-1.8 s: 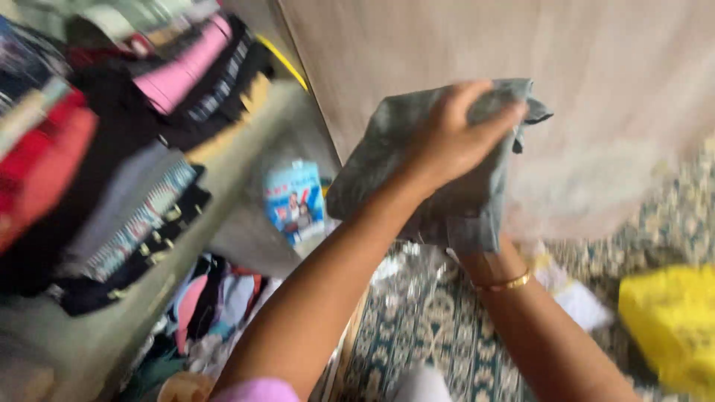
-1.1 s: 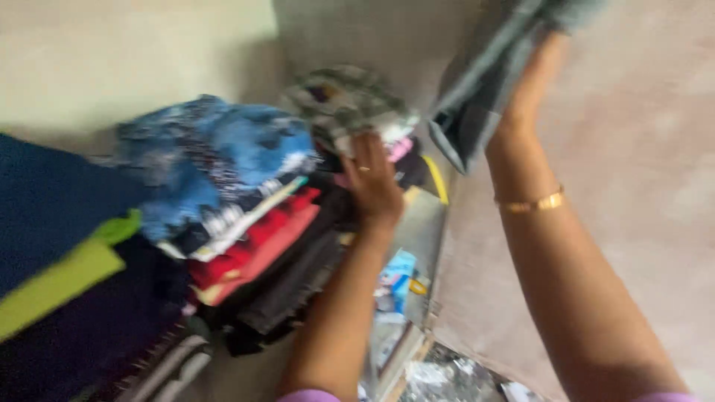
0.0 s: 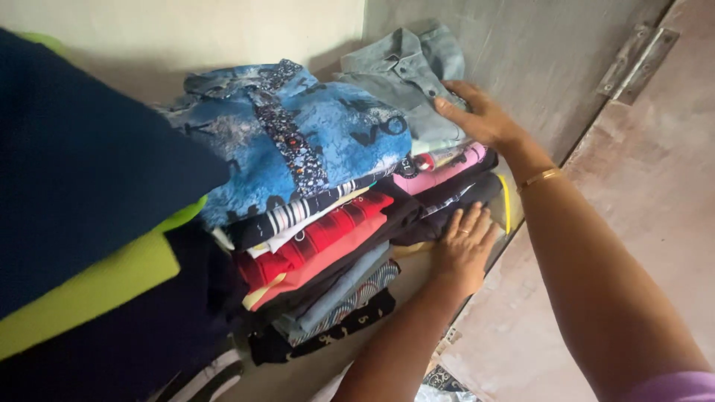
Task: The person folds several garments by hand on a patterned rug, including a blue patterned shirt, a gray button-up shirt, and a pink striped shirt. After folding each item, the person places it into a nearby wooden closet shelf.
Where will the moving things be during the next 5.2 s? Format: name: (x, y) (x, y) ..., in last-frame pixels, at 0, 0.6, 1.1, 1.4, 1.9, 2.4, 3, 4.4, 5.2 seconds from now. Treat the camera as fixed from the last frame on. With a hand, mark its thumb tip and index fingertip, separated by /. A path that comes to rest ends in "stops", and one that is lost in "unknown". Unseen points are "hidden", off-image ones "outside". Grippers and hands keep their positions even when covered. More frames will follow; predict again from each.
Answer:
gray button-up shirt: (408, 89) (429, 96) hidden hidden hidden hidden hidden hidden hidden
left hand: (485, 251)/(492, 220) (482, 245)/(488, 226) outside outside outside outside outside outside outside
right hand: (441, 102)/(447, 81) (495, 125)/(491, 114) outside outside outside outside outside outside outside

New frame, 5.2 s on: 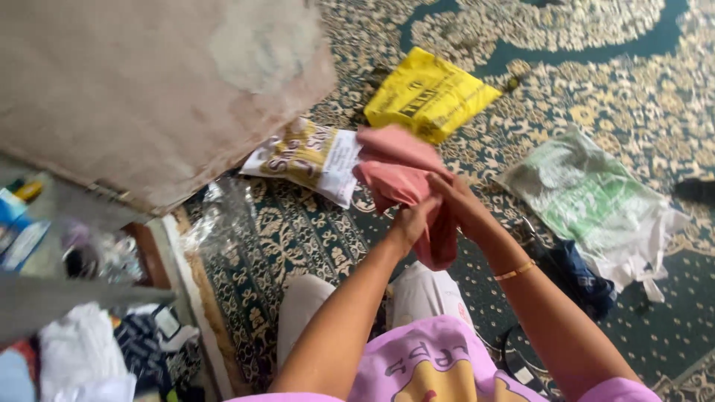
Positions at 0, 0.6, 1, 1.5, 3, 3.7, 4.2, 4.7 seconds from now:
pink striped shirt: (408, 184) (375, 182) (382, 237) (388, 240) (374, 233) (368, 277) (365, 277) (361, 246)
left hand: (431, 193)/(434, 197) (324, 214)/(324, 210) (351, 291)/(332, 283) (364, 298)/(336, 284) (324, 245)/(319, 229) (316, 319)/(319, 316) (318, 252)/(295, 253) (307, 209)/(294, 200)
right hand: (439, 176)/(432, 175) (458, 203)/(460, 193) (424, 292)/(446, 275) (420, 298)/(445, 282) (441, 212)/(442, 201) (457, 317)/(443, 307) (441, 273)/(437, 259) (450, 195)/(454, 188)

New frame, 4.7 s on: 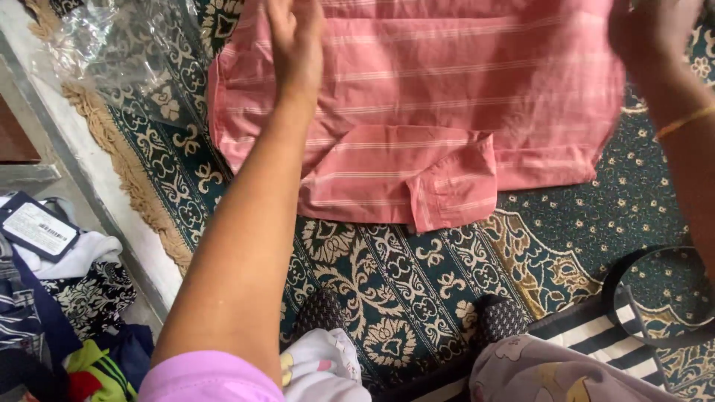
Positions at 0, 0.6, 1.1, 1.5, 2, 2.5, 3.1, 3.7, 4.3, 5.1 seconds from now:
pink striped shirt: (413, 106) (413, 86) (413, 69) (413, 69) (412, 66) (415, 68) (418, 116) (416, 121) (408, 122) (407, 123)
left hand: (318, 9)/outside (335, 157)/(351, 128) (273, 149)/(241, 91) (265, 138)/(231, 105) (246, 124)/(239, 101) (262, 131)/(259, 113) (232, 200)/(255, 171) (257, 181)/(264, 171) (332, 168)/(331, 159) (395, 195)/(399, 175)
right hand: (610, 13)/outside (572, 151)/(558, 144) (567, 129)/(602, 92) (576, 131)/(565, 131) (576, 133)/(566, 131) (572, 134)/(561, 132) (564, 198)/(536, 191) (463, 230)/(451, 179) (463, 195)/(448, 167) (535, 179)/(524, 171)

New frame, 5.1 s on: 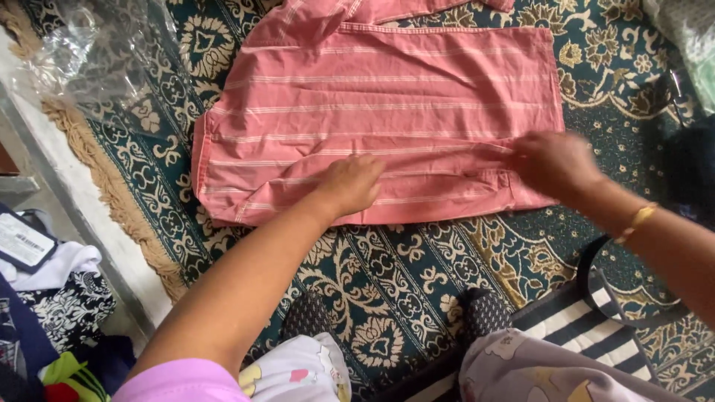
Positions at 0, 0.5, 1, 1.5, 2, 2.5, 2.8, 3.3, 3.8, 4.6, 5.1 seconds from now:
pink striped shirt: (382, 123) (384, 127) (389, 140) (386, 142) (384, 156) (383, 151) (383, 151) (388, 153) (375, 156) stops
left hand: (375, 192)/(378, 173) (372, 156)/(347, 118) (384, 100)/(404, 57) (334, 90)/(337, 80) (337, 143)/(347, 129) (268, 140)/(259, 136) (261, 142)/(257, 138) (374, 158)/(364, 149) (341, 187)/(357, 166) (249, 135)/(250, 109) (356, 182)/(355, 176)
right hand: (504, 168)/(494, 162) (488, 88)/(498, 91) (515, 69)/(521, 70) (546, 88)/(542, 97) (559, 146)/(539, 137) (414, 118)/(406, 88) (421, 107)/(412, 83) (446, 69)/(471, 42) (510, 15)/(506, 11) (477, 192)/(478, 148) (463, 216)/(456, 179)

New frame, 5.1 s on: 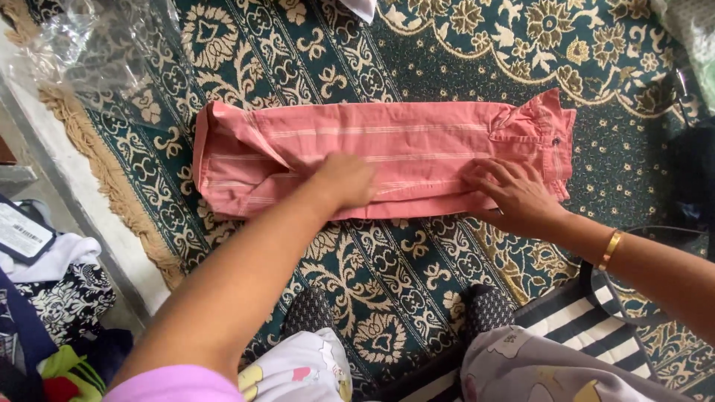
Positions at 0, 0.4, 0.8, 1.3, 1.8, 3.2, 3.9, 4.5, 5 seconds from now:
pink striped shirt: (385, 159) (388, 161) (389, 165) (337, 163) (335, 162) (340, 162) (482, 113) (412, 131) (414, 129)
left hand: (361, 181)/(361, 175) (392, 170)/(383, 165) (412, 133)/(402, 147) (374, 156)/(358, 129) (398, 147)/(385, 144) (390, 188)/(409, 155) (353, 90)/(359, 106) (408, 164)/(404, 115) (395, 210)/(393, 126)
right hand: (470, 218)/(463, 180) (554, 151)/(588, 136) (503, 154)/(505, 137) (411, 198)/(400, 162) (408, 219)/(398, 192) (467, 145)/(469, 149) (547, 90)/(564, 61) (429, 175)/(431, 124) (467, 196)/(491, 155)

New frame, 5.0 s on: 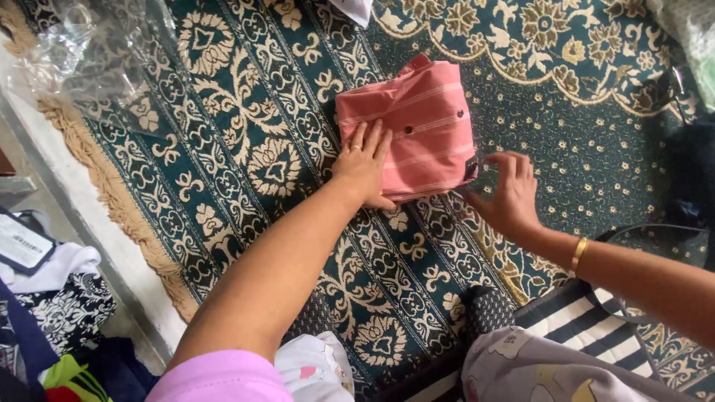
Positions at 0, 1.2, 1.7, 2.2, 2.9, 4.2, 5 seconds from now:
pink striped shirt: (408, 132) (403, 132) (405, 135) (407, 132) outside hidden hidden
left hand: (390, 213)/(387, 129) (423, 180)/(406, 104) (428, 188)/(407, 110) (427, 171)/(406, 101) outside unknown
right hand: (462, 197)/(485, 156) (415, 130)/(418, 91) (417, 121)/(416, 77) (486, 121)/(482, 136) (416, 148)/(327, 129) unknown

